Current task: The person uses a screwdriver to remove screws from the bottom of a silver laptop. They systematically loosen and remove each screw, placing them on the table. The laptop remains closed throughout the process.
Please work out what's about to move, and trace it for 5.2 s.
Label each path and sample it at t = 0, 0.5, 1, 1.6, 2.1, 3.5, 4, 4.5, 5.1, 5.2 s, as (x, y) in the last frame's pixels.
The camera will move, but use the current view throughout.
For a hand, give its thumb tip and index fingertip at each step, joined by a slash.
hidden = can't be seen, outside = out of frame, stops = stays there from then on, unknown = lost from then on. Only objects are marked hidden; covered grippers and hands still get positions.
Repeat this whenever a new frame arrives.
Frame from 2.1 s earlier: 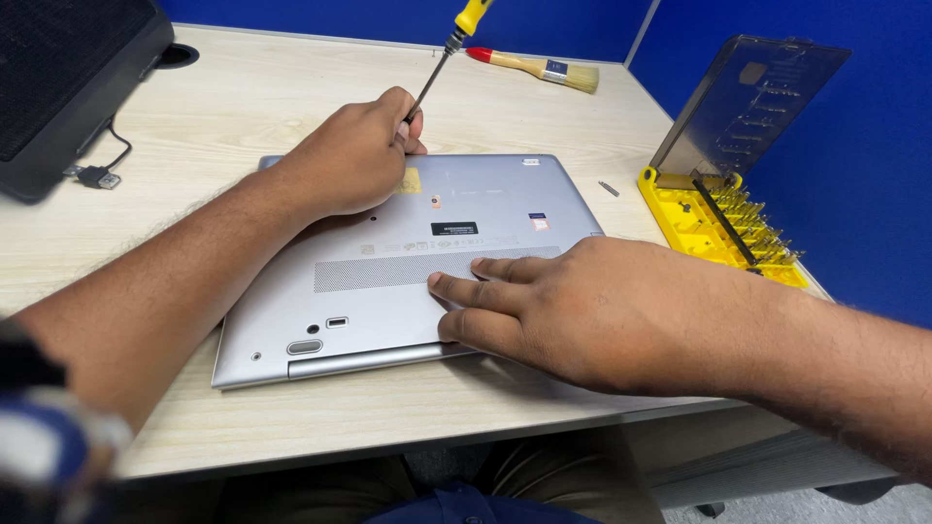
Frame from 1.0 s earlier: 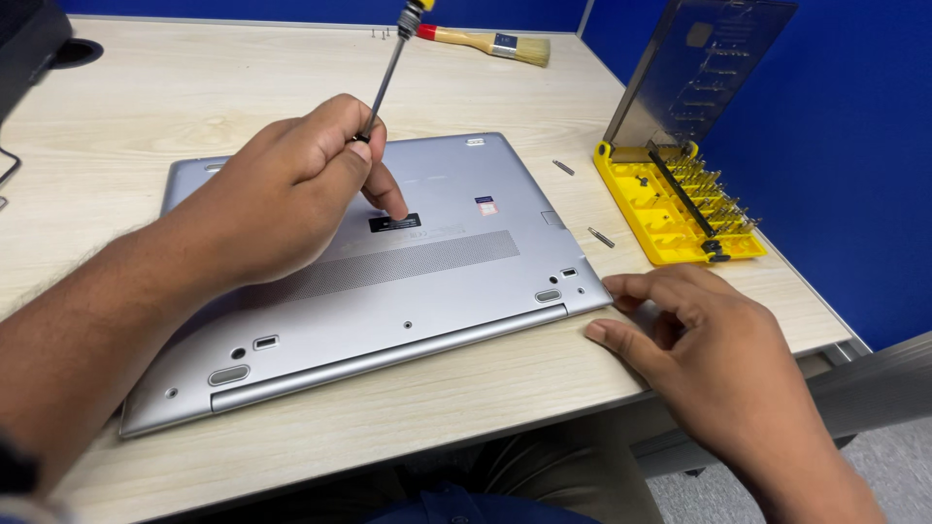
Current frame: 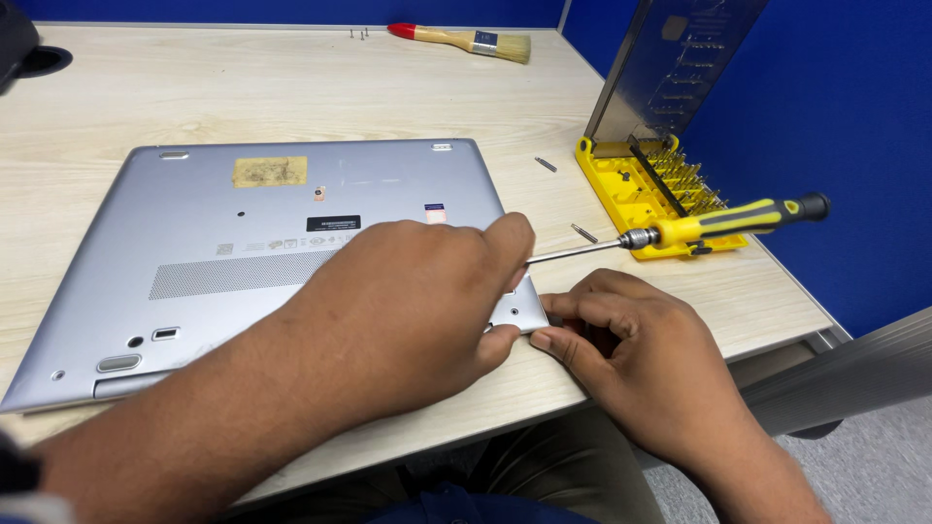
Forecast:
silver laptop: (291, 255) (300, 257) (296, 255) (294, 254) (290, 254) (281, 237) stops
yellow and black screwdriver: (652, 234) (694, 296) (684, 278) (695, 279) (696, 279) (522, 196) (530, 175) (530, 175) (509, 158) (514, 155)
flat metal screwdriver bit: (585, 233) (585, 233) (585, 233) (585, 233) (585, 233) (585, 233) (585, 233) (585, 233) (638, 231) (647, 241)
pointed metal screwdriver bit: hidden hidden hidden hidden hidden hidden hidden (607, 269) (616, 270) (629, 265)
left hand: (505, 343)/(491, 280) (532, 356)/(554, 308) (512, 355)/(548, 283) (534, 354)/(560, 297) (546, 348)/(555, 301) (362, 334)/(338, 269) (249, 345)/(177, 227) (242, 341)/(181, 246) (583, 270)/(588, 256) (596, 261)/(602, 247)
right hand: (534, 342)/(546, 307) (562, 355)/(583, 351) (551, 349)/(570, 334) (554, 352)/(580, 341) (553, 352)/(583, 340) (527, 226)/(569, 238) (511, 321)/(543, 311) (616, 232)/(628, 217) (661, 249)/(676, 246) (655, 246)/(653, 259)

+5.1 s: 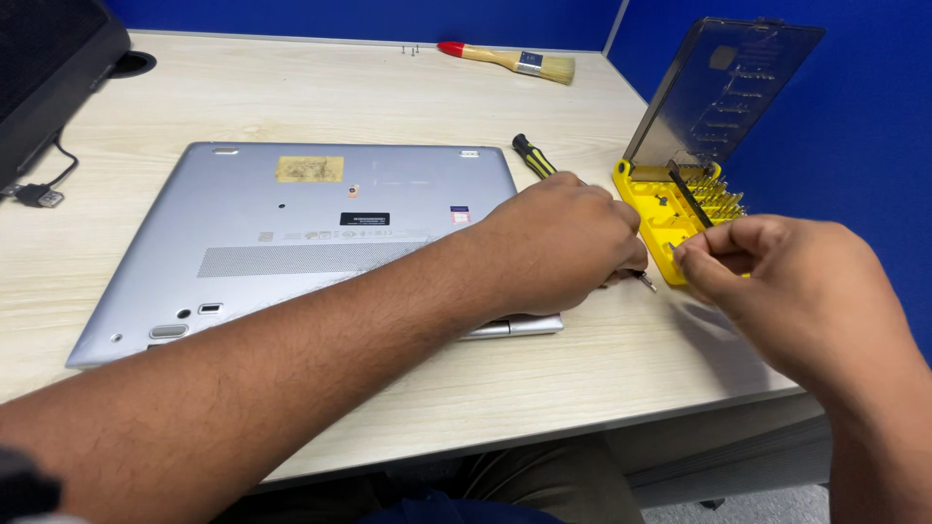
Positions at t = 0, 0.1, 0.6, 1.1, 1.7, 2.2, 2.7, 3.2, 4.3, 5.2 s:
yellow and black screwdriver: (548, 173) (552, 170) (538, 173) (549, 176) (578, 203) (578, 203) (578, 203) (563, 172) (486, 137) (564, 128)
flat metal screwdriver bit: (674, 249) (684, 260) (695, 264) (704, 268) (649, 264) (589, 259) (655, 274) (674, 281) (700, 225) hidden
pointed metal screwdriver bit: (651, 287) (664, 283) (666, 280) (647, 288) (582, 296) (509, 304) (614, 297) stops
left hand: (619, 285)/(623, 271) (632, 277)/(637, 264) (657, 264)/(650, 252) (645, 281)/(634, 268) (570, 316)/(563, 301) (491, 308)/(504, 323) (580, 315)/(578, 317) (619, 267)/(621, 252) (649, 187)/(668, 185) (632, 7)/(618, 32)
right hand: (699, 268)/(713, 267) (693, 265)/(690, 278) (704, 269)/(721, 283) (721, 282)/(717, 299) (593, 321)/(581, 330) (585, 271)/(561, 258) (683, 265)/(675, 251) (693, 292)/(698, 287) (713, 230)/(722, 229) (718, 192)/(697, 162)

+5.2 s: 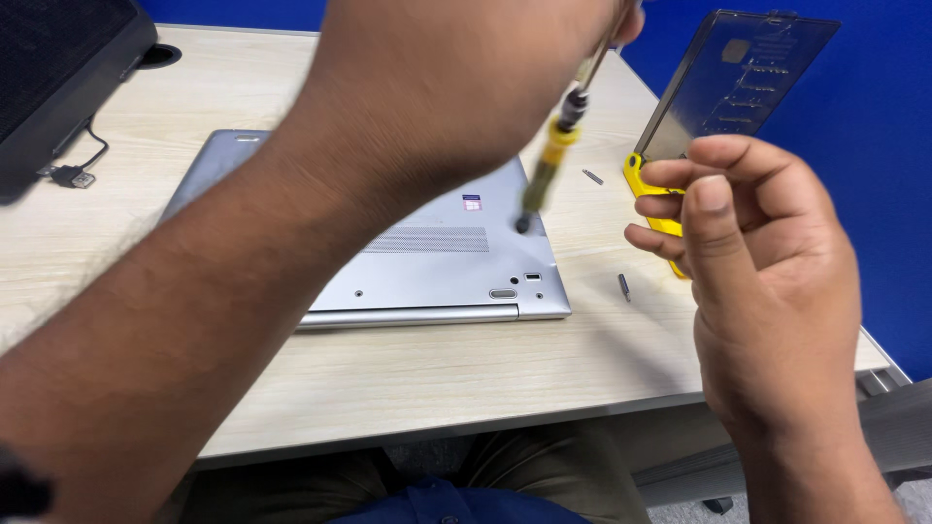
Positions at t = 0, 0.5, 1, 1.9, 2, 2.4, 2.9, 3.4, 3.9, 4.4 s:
silver laptop: (400, 240) (400, 240) (348, 218) (345, 226) (343, 231) (340, 238) (340, 241) (333, 241) (332, 237) (373, 213)
yellow and black screwdriver: (569, 116) (667, 235) (725, 384) (639, 463) (626, 467) (595, 492) (554, 502) (526, 457) (461, 367) (406, 281)
flat metal screwdriver bit: hidden hidden (528, 304) (519, 314) (518, 331) (523, 330) (515, 339) (516, 345) hidden hidden
left hand: outside/(623, 22) (553, 209)/(511, 233) (505, 310)/(491, 257) (500, 310)/(485, 254) (500, 311)/(487, 257) (504, 311)/(491, 259) (505, 311)/(493, 264) (507, 315)/(494, 268) (493, 307)/(490, 271) (426, 183)/(420, 142)
right hand: (713, 176)/(695, 151) (758, 231)/(694, 218) (678, 360)/(660, 346) (595, 438)/(575, 406) (588, 447)/(569, 413) (568, 484)/(549, 434) (518, 480)/(519, 447) (506, 468)/(505, 422) (497, 410)/(488, 362) (458, 322)/(461, 300)

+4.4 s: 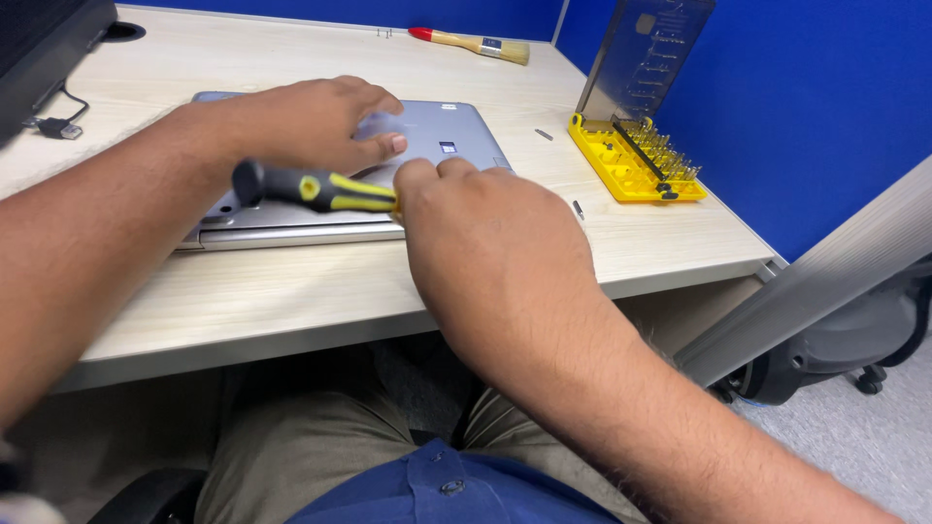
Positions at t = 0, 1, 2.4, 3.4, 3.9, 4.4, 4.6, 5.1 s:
silver laptop: (349, 170) (335, 185) (328, 170) (338, 161) (333, 168) (306, 169) stops
yellow and black screwdriver: (390, 202) (404, 228) (437, 238) (673, 266) (620, 258) (567, 267) (597, 278) (593, 253)
flat metal screwdriver bit: hidden hidden hidden (556, 207) (564, 171) (512, 147) (503, 168) (459, 247)
left hand: (397, 139)/(388, 106) (304, 123)/(290, 109) (451, 212)/(446, 157) (521, 209)/(519, 167) (452, 261)/(479, 208) (428, 272)/(418, 206) (428, 266)/(410, 217) (425, 265)/(403, 232)
right hand: (439, 228)/(439, 211) (456, 241)/(444, 226) (474, 256)/(439, 222) (632, 247)/(647, 244) (605, 309)/(605, 220) (608, 285)/(550, 248) (599, 274)/(578, 249) (559, 257)/(563, 241)

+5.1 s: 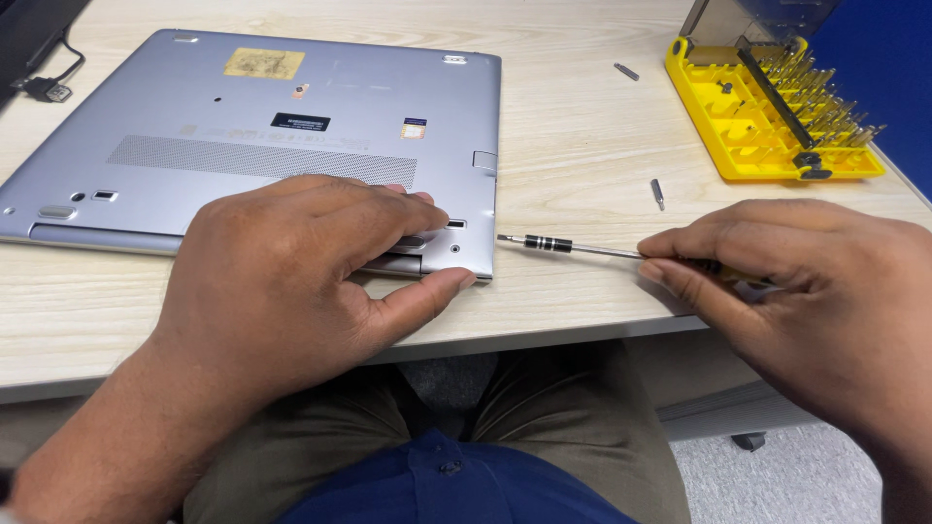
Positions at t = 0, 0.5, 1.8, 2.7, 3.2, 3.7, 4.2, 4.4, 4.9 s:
silver laptop: (284, 146) (282, 146) (283, 152) (281, 153) (276, 156) (274, 158) (261, 152) stops
yellow and black screwdriver: (706, 266) (707, 263) (699, 216) (704, 199) (630, 192) (613, 196) (688, 201) (695, 222) (688, 276)
flat metal screwdriver bit: (510, 237) (511, 237) (521, 183) (517, 188) (516, 184) (508, 185) (507, 185) (515, 194) (542, 168)
left hand: (453, 274)/(426, 226) (456, 278)/(422, 235) (474, 290)/(439, 255) (481, 294)/(443, 261) (482, 293)/(444, 258) (483, 287)/(442, 260) (482, 291)/(441, 265) (482, 294)/(437, 265) (346, 233)/(300, 165)
right hand: (652, 267)/(661, 242) (647, 267)/(653, 243) (642, 214)/(642, 197) (642, 201)/(653, 187) (638, 199)/(648, 188) (629, 204)/(667, 224) (631, 201)/(644, 194) (649, 220)/(669, 210) (657, 261)/(668, 263)

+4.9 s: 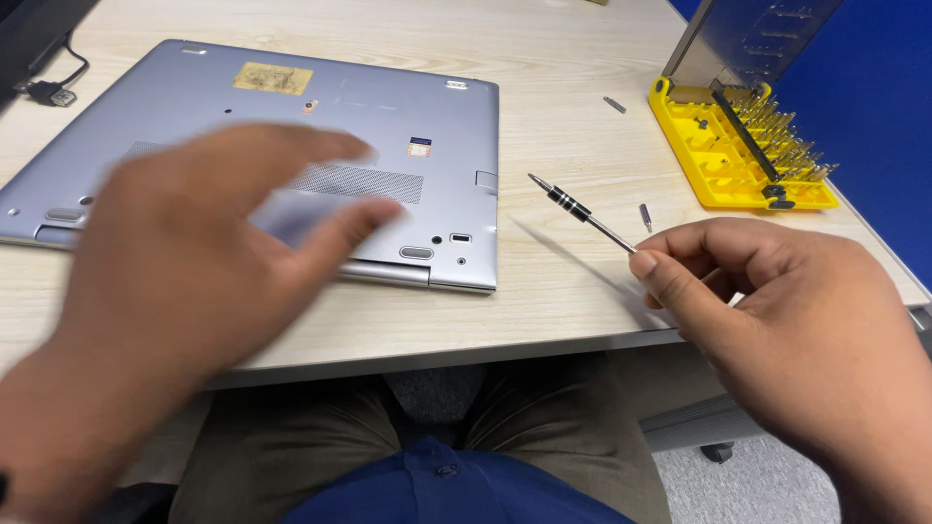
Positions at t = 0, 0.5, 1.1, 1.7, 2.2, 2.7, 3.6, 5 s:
silver laptop: (291, 157) (314, 157) (292, 147) (268, 153) (306, 144) (318, 148) (326, 151) (326, 145)
yellow and black screwdriver: (670, 282) (611, 278) (286, 212) (233, 217) (363, 202) (368, 228) (366, 263) (277, 250)
flat metal screwdriver bit: (539, 182) (523, 96) (163, 227) (131, 246) (172, 241) (175, 245) stops
left hand: (362, 236)/(321, 171) outside/(7, 143) (156, 270)/(45, 153) (171, 285)/(42, 159) (181, 281)/(52, 155) (174, 284)/(44, 158) (133, 267)/(67, 152) (137, 267)/(129, 161)
right hand: (643, 268)/(652, 272) (587, 222)/(568, 238) (347, 217)/(334, 216) (295, 205)/(312, 223) (303, 229)/(309, 214) (304, 250)/(312, 231) (301, 278)/(300, 255) (298, 265)/(314, 256)

